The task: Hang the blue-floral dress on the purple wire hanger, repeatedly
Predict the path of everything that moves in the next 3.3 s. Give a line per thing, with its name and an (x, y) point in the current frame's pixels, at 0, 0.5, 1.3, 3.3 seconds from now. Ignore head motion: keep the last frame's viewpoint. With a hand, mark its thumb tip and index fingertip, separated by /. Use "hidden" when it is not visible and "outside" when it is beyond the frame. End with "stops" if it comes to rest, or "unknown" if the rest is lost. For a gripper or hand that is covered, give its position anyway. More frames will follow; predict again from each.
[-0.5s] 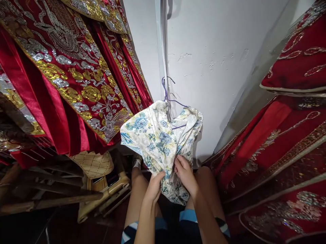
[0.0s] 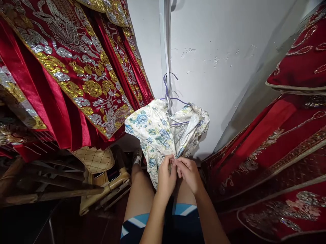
blue-floral dress: (164, 141) (177, 143) (162, 140) (163, 153)
right hand: (175, 162)/(176, 171) (172, 109)/(170, 116) (174, 139)/(177, 146) (176, 119)/(176, 122)

